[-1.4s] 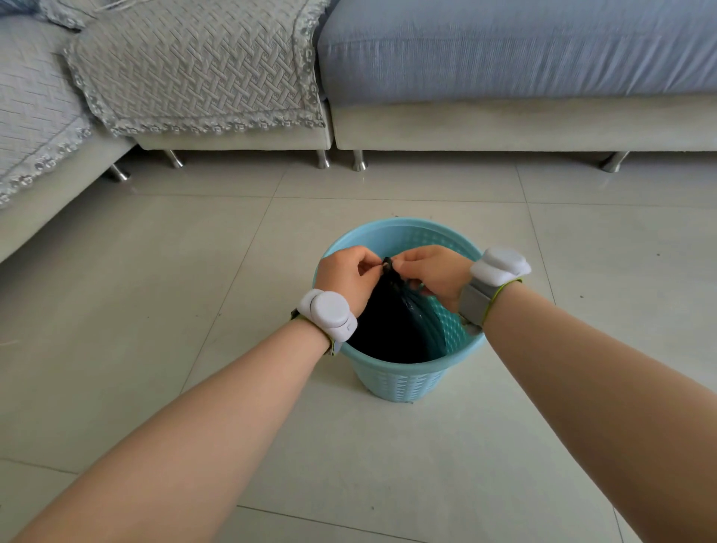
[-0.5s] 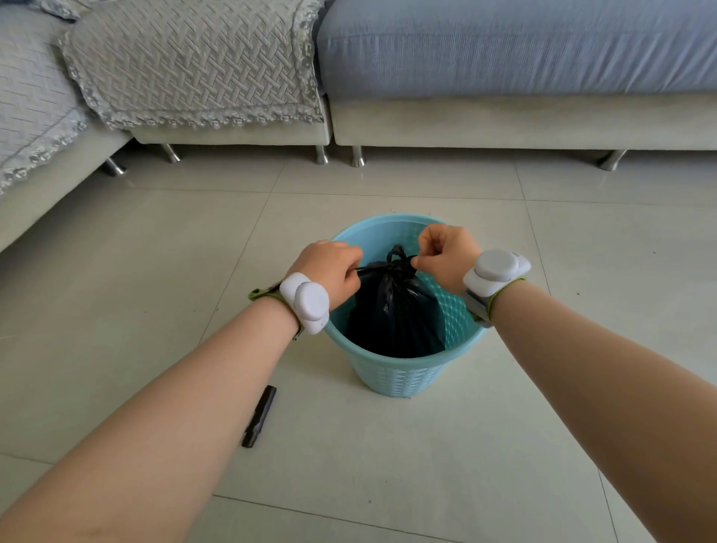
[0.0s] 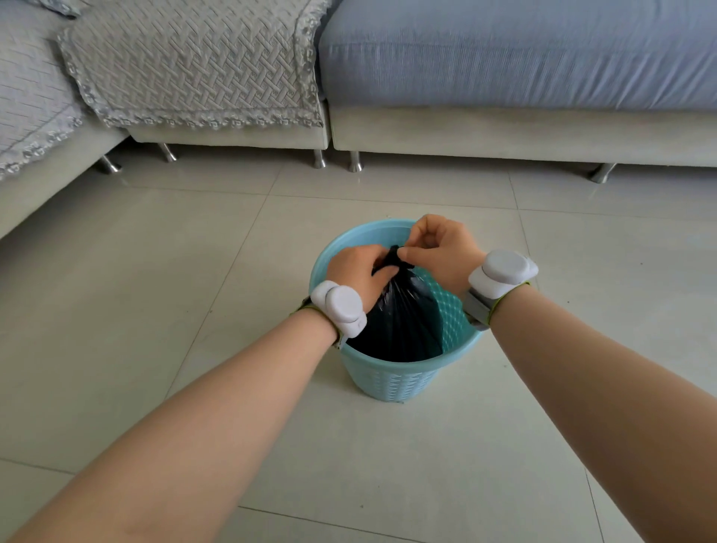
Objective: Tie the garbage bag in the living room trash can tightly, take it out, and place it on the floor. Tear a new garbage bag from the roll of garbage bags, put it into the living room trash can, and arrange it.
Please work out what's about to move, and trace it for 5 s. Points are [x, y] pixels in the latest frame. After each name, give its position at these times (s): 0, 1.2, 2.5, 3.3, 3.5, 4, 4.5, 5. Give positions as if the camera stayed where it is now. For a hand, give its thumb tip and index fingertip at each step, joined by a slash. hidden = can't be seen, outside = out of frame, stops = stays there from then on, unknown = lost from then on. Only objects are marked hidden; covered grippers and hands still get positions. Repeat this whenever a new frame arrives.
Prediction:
filled black garbage bag: [401, 316] [16, 304] outside stops
roll of black garbage bags: [251, 419] [251, 419] [261, 411] [215, 395] [212, 394] [119, 374] [105, 402] [130, 414]
empty black garbage bag: hidden hidden hidden hidden hidden [206, 326] [176, 373] [175, 418]
left hand: [396, 265]/[388, 265] [117, 202]/[115, 206] [262, 416]/[253, 422] [213, 389]/[234, 378] [218, 376]/[235, 369] [132, 357]/[133, 355] [115, 368]/[123, 362] [155, 386]/[164, 372]
right hand: [400, 254]/[410, 244] [189, 263]/[189, 229] [270, 410]/[272, 384] [205, 367]/[207, 371] [215, 353]/[216, 366] [271, 301]/[266, 300] [215, 349]/[227, 367] [165, 380]/[182, 395]

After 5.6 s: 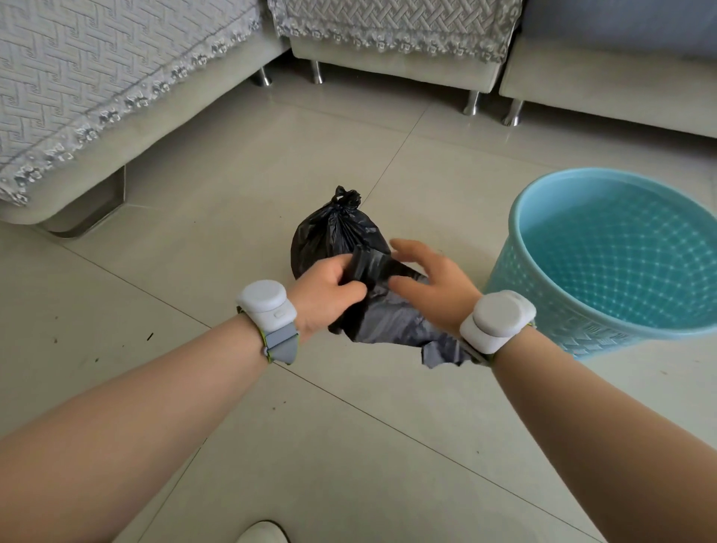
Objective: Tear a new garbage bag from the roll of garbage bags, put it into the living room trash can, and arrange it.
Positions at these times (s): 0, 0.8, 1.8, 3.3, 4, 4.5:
roll of black garbage bags: [344, 294] [313, 291] [328, 296] [329, 287] [321, 286] [316, 287]
empty black garbage bag: [392, 308] [382, 301] [407, 329] [407, 330] [411, 328] [414, 313]
left hand: [366, 287]/[379, 274] [329, 282]/[344, 272] [353, 269]/[357, 277] [356, 250]/[344, 267] [360, 258]/[338, 275] [360, 248]/[356, 270]
right hand: [392, 278]/[385, 248] [401, 288]/[394, 254] [369, 303]/[365, 301] [373, 268]/[360, 291] [370, 296]/[372, 309] [391, 274]/[378, 299]

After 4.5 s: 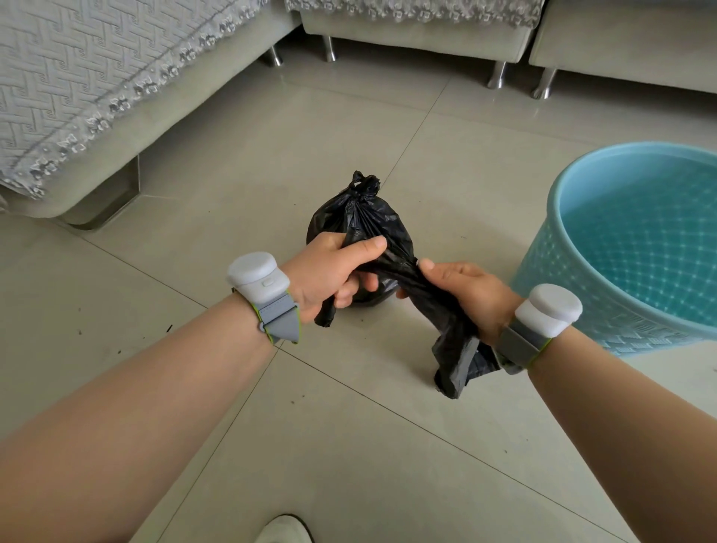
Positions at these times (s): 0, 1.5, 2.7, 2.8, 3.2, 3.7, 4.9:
roll of black garbage bags: [335, 287] [345, 340] [400, 357] stops
empty black garbage bag: [443, 311] [446, 339] [581, 135] [612, 131] [608, 165] [561, 137] [638, 140]
left hand: [382, 240]/[377, 265] [369, 321]/[365, 319] [591, 25]/[594, 46] [635, 21]/[620, 63] [626, 55]/[678, 70] [536, 16]/[577, 27] [619, 22]/[607, 50]
right hand: [416, 268]/[402, 296] [419, 296]/[410, 295] [619, 142]/[614, 141] [646, 116]/[645, 110] [648, 118]/[658, 76] [691, 95]/[654, 167] [707, 38]/[705, 82]

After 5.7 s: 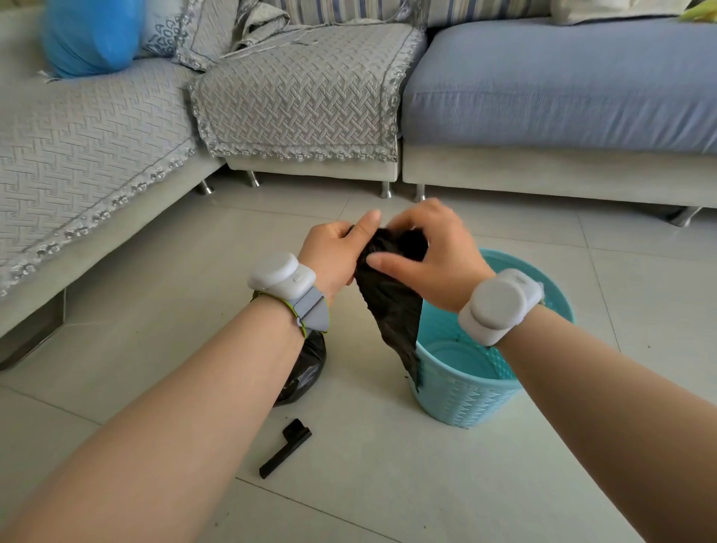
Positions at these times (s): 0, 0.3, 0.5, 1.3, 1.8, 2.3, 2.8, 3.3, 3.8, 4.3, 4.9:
empty black garbage bag: [392, 291] [390, 280] [388, 280] [381, 292] [369, 280] [374, 256] [381, 248] [374, 263] [350, 295] [348, 302] [384, 301]
left hand: [376, 206]/[362, 246] [361, 237]/[351, 233] [346, 225]/[345, 216] [356, 232]/[362, 239] [336, 228]/[344, 228] [331, 240]/[342, 225] [336, 275]/[333, 273] [321, 212]/[309, 268] [322, 256]/[336, 263] [330, 239]/[324, 258] [365, 256]/[369, 275]
right hand: [373, 249]/[388, 232] [400, 234]/[393, 249] [397, 239]/[392, 246] [403, 273]/[412, 271] [381, 270]/[389, 258] [408, 235]/[406, 225] [420, 255]/[416, 246] [431, 261]/[419, 249] [371, 269]/[378, 246] [380, 264]/[377, 276] [371, 258]/[384, 275]

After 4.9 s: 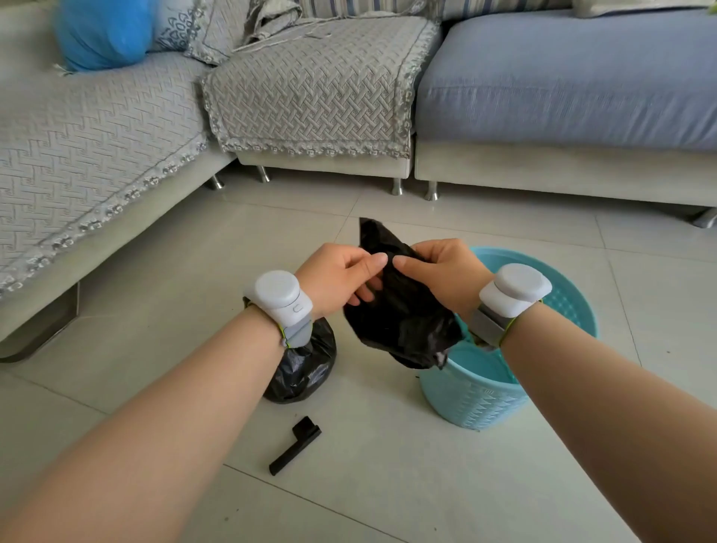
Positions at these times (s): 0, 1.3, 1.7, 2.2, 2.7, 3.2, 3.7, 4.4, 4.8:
empty black garbage bag: [401, 302] [398, 320] [399, 318] [395, 305] [381, 256] [391, 264] [395, 252] [394, 279] [379, 285]
left hand: [383, 256]/[386, 276] [381, 251]/[384, 257] [369, 243]/[380, 248] [363, 236]/[366, 239] [307, 229]/[322, 230] [334, 245]/[339, 237] [332, 235]/[337, 240] [349, 246]/[356, 232] [334, 249]/[352, 244]
right hand: [389, 258]/[402, 276] [392, 255]/[391, 264] [390, 259]/[391, 262] [394, 247]/[415, 250] [446, 221]/[451, 206] [439, 230]/[442, 211] [440, 229]/[446, 227] [400, 247]/[408, 256] [388, 252]/[402, 253]

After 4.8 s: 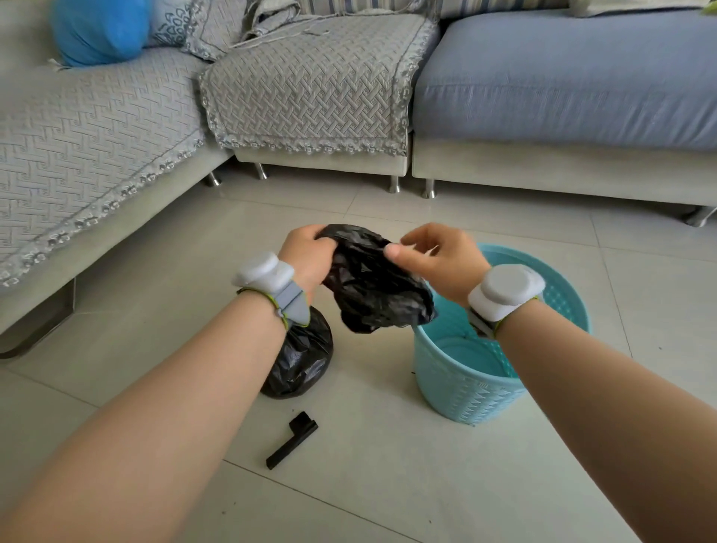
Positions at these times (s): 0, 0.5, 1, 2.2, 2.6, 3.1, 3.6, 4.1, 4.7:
empty black garbage bag: [375, 280] [377, 272] [383, 286] [383, 257] [400, 313] [378, 306] [391, 298] [410, 262] [502, 312]
left hand: [331, 245]/[348, 240] [336, 231]/[338, 255] [350, 264]/[342, 245] [277, 249]/[292, 240] [340, 244]/[358, 235] [315, 245]/[312, 255] [303, 262]/[307, 264] [324, 248]/[328, 257] [459, 228]/[446, 261]
right hand: [384, 247]/[398, 248] [420, 244]/[415, 257] [440, 218]/[435, 244] [488, 235]/[482, 224] [404, 261]/[400, 258] [438, 250]/[428, 235] [464, 242]/[449, 230] [525, 242]/[503, 223] [520, 276]/[535, 211]

